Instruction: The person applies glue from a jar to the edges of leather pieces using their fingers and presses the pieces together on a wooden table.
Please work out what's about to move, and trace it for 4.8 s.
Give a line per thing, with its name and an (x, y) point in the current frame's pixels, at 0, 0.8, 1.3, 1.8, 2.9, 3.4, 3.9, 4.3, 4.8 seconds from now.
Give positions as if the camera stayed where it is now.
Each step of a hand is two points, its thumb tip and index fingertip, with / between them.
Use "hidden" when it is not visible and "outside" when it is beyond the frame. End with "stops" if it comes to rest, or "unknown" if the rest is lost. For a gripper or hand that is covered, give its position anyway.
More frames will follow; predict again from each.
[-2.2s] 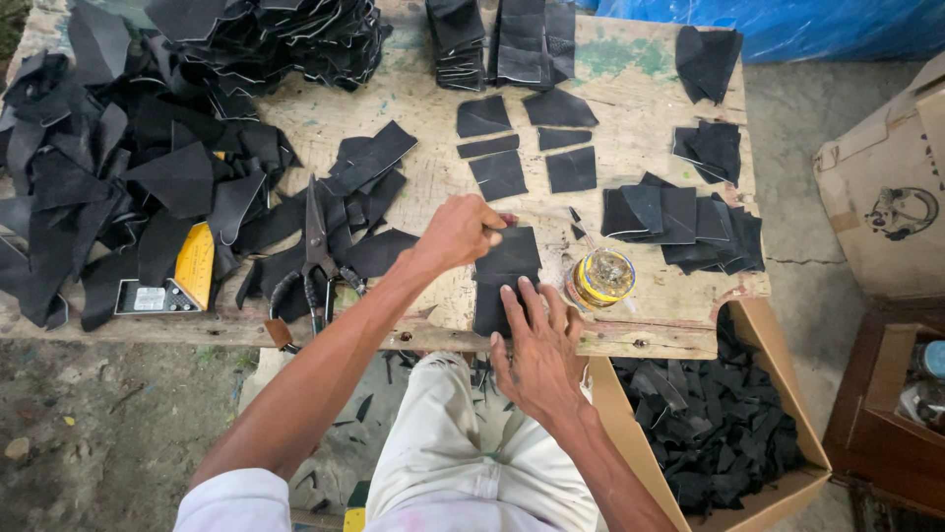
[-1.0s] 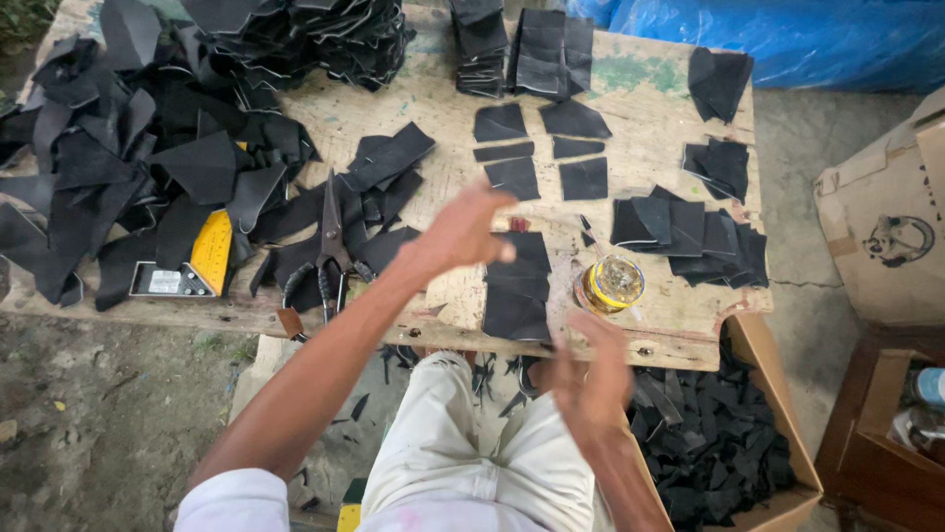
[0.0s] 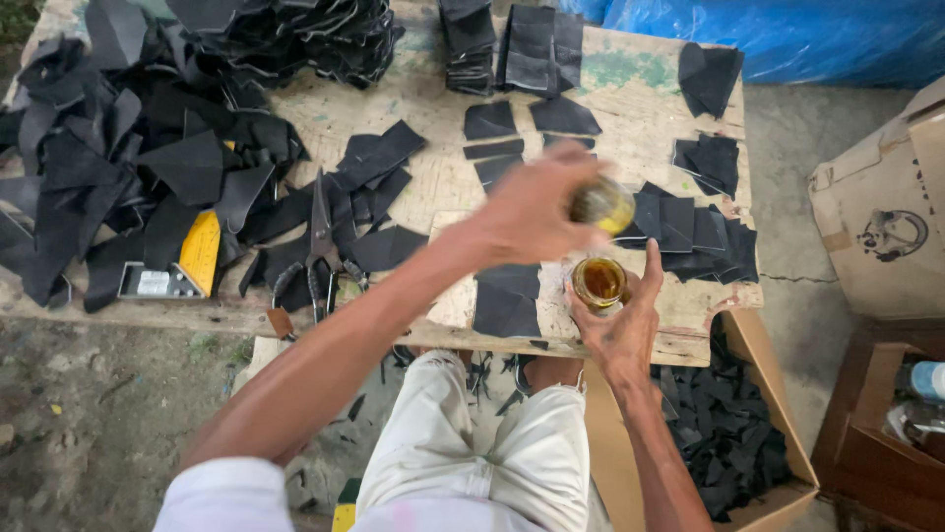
yellow jar lid: (601, 205) (413, 226) stops
black four-sided leather piece: (506, 310) (506, 310) (519, 313) (511, 305) (513, 313) (521, 328) (526, 336) (521, 324) (514, 312)
left hand: (597, 249)/(603, 172) (417, 243)/(416, 199) (502, 352)/(510, 316) (499, 347)/(509, 321) (495, 328)/(486, 315) (533, 341)/(534, 306) (537, 352)/(545, 308) (532, 338)/(535, 292) (531, 328)/(523, 278)
right hand: (570, 296)/(657, 244) (642, 322)/(608, 293) (641, 318)/(612, 294) (634, 317)/(606, 300) (635, 334)/(631, 283) (567, 340)/(595, 294) (566, 345)/(576, 298) (557, 363)/(562, 332) (550, 374)/(555, 344)

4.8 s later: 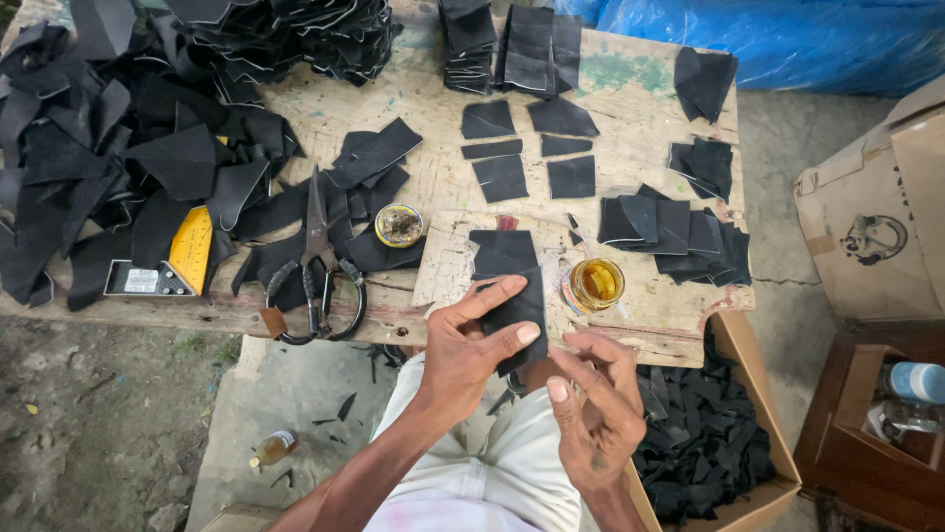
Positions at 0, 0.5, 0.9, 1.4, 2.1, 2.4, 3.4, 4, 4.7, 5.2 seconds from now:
black four-sided leather piece: (515, 318) (511, 303) (566, 198) (651, 166) (640, 165) stops
narrow black leather strip: (515, 289) (515, 289) (515, 289) (515, 289) (515, 289) (515, 289) (528, 299) (525, 319) (556, 339) (557, 341)
left hand: (532, 334)/(524, 284) (529, 314)/(513, 270) (562, 178)/(572, 161) (632, 156)/(642, 143) (640, 147)/(646, 133) (542, 203)/(535, 204) (511, 300)/(518, 287) (519, 328)/(525, 293) (547, 356)/(562, 298) (550, 357)/(564, 298)
right hand: (551, 381)/(557, 351) (558, 395)/(550, 346) (638, 382)/(636, 349) (632, 402)/(639, 377) (663, 390)/(666, 367) (681, 347)/(675, 312) (646, 332)/(615, 309) (652, 323)/(615, 304) (567, 344)/(582, 296) (573, 351)/(586, 300)

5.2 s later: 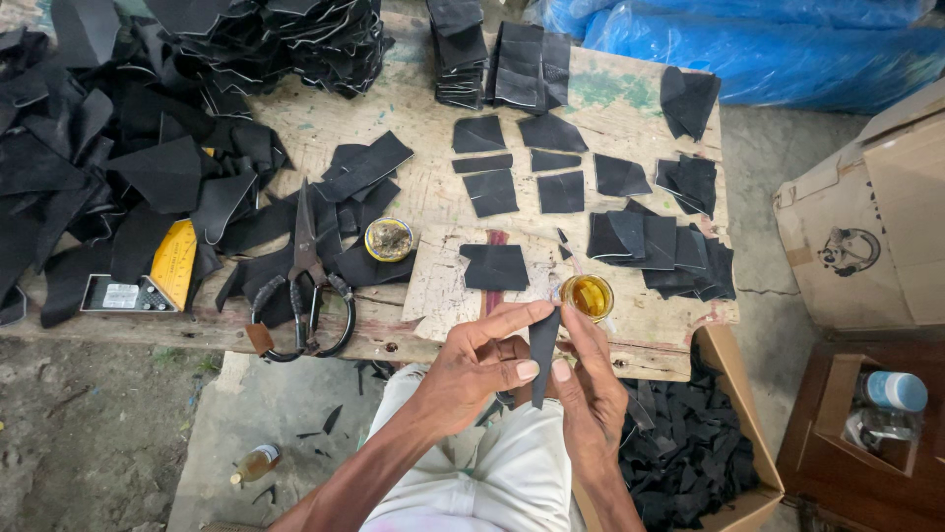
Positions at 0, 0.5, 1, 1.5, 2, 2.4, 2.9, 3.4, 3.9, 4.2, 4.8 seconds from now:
narrow black leather strip: (542, 352) (532, 329) (535, 328) (525, 314) (538, 336) (525, 342) (518, 317) (544, 333) (556, 347) (545, 326) (540, 318)
left hand: (535, 370)/(548, 310) (529, 352)/(534, 291) (533, 352)/(538, 288) (528, 342)/(522, 279) (532, 363)/(540, 298) (525, 347)/(531, 303) (509, 347)/(510, 306) (535, 362)/(549, 314) (544, 375)/(560, 327) (538, 358)/(548, 309) (539, 346)/(540, 297)
right hand: (557, 363)/(570, 313) (543, 388)/(550, 338) (542, 389)/(551, 341) (547, 399)/(546, 361) (554, 373)/(551, 324) (624, 342)/(596, 312) (627, 333)/(596, 314) (575, 354)/(593, 310) (576, 352)/(588, 304) (561, 374)/(564, 330) (565, 402)/(561, 360)

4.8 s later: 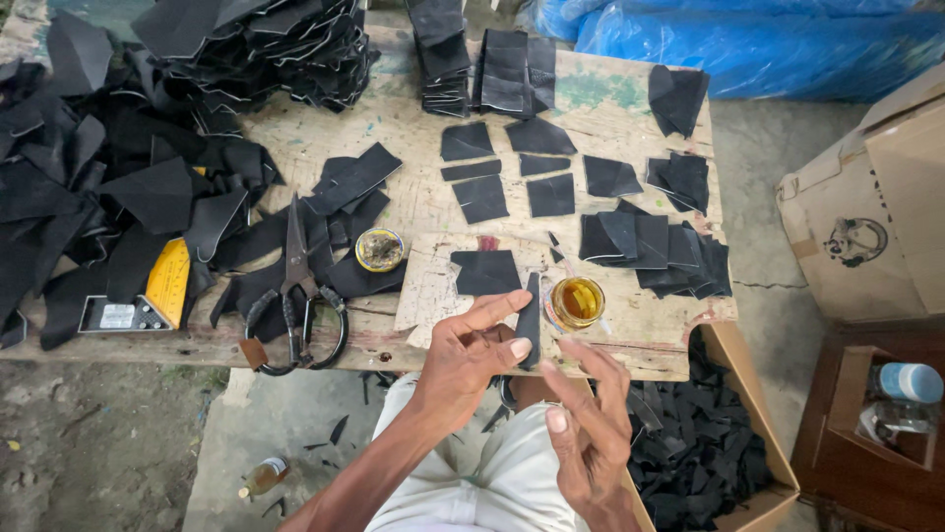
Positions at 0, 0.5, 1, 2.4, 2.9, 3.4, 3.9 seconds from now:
narrow black leather strip: (529, 321) (582, 355) (620, 124) (608, 145) stops
left hand: (526, 349)/(527, 300) (568, 372)/(586, 318) (616, 132)/(622, 93) (586, 102)/(593, 97) (463, 231)/(462, 228) (417, 271)/(412, 270) (486, 290)/(477, 261)
right hand: (551, 405)/(546, 362) (673, 357)/(680, 312) (666, 352)/(678, 325) (675, 343)/(696, 317) (639, 339)/(597, 303) (615, 337)/(582, 315) (614, 334)/(575, 314)

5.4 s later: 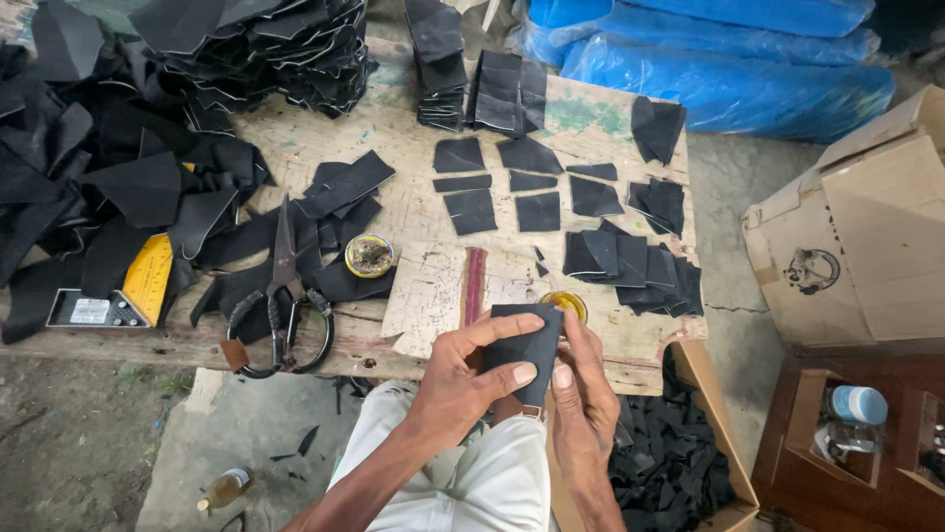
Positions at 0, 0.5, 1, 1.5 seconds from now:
black notched leather piece: (523, 350) (521, 344) (513, 332) (505, 325)
left hand: (532, 373)/(537, 326) (533, 370)/(535, 325) (530, 357)/(527, 309) (524, 348)/(517, 301)
right hand: (562, 366)/(570, 316) (563, 391)/(561, 340) (546, 396)/(554, 354) (552, 405)/(554, 370)

